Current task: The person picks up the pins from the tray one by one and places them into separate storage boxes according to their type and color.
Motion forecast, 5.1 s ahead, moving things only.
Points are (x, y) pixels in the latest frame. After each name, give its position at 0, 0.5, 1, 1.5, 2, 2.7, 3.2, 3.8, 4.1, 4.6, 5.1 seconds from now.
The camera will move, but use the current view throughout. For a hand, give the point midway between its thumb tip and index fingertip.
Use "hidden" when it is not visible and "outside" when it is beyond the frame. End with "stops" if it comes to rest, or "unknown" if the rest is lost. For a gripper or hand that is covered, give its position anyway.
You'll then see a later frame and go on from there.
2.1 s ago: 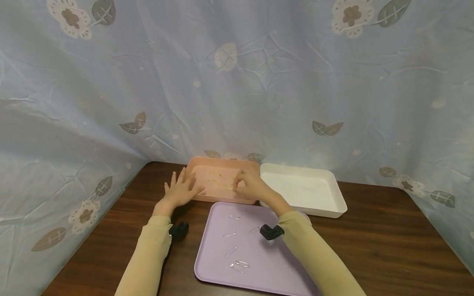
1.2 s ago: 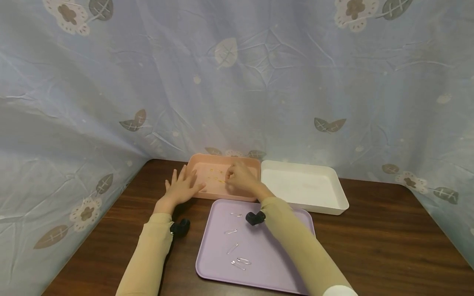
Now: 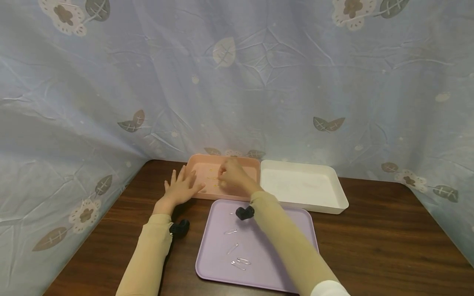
right hand: (221, 179) (231, 178) (251, 178) (275, 180) (300, 180) (321, 181) (324, 186) unknown

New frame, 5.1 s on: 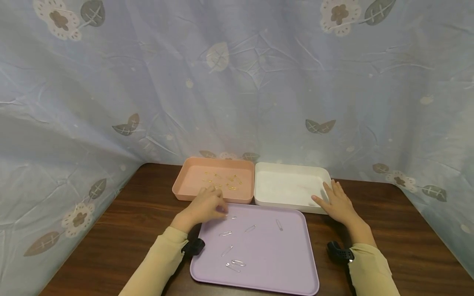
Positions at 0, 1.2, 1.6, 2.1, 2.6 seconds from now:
silver safety pin: (231, 217) (232, 219) (233, 220) (233, 218) (240, 210)

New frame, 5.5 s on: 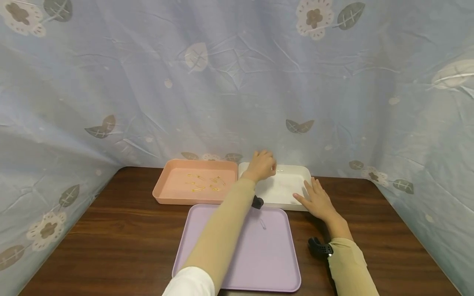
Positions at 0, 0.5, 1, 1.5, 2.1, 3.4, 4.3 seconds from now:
left hand: (272, 171) (271, 172) (272, 169) (271, 170) (253, 179) (209, 206) (204, 233)

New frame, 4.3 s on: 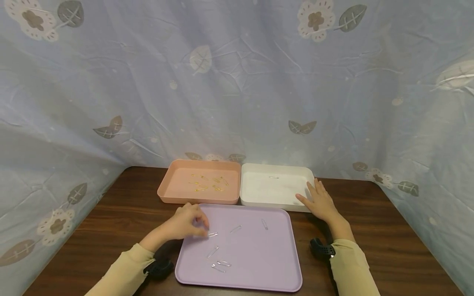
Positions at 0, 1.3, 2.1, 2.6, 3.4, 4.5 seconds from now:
silver safety pin: (212, 235) (213, 237) (214, 224) (227, 209) (251, 190) (267, 171)
left hand: (207, 232) (205, 236) (207, 224) (221, 209) (244, 191) (262, 172)

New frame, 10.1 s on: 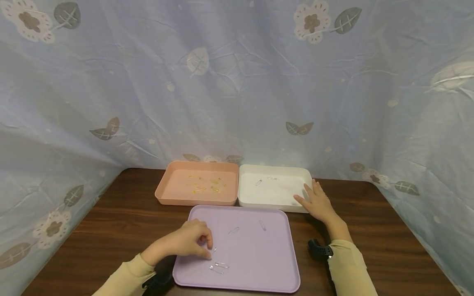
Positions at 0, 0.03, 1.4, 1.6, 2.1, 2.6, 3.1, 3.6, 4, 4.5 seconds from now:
silver safety pin: (213, 251) (213, 251) (215, 251) (215, 246) (221, 231) (233, 216) (247, 205) (260, 196) (269, 187) (278, 180)
left hand: (209, 253) (209, 253) (208, 250) (208, 246) (213, 230) (226, 215) (240, 205) (253, 196) (262, 188) (273, 180)

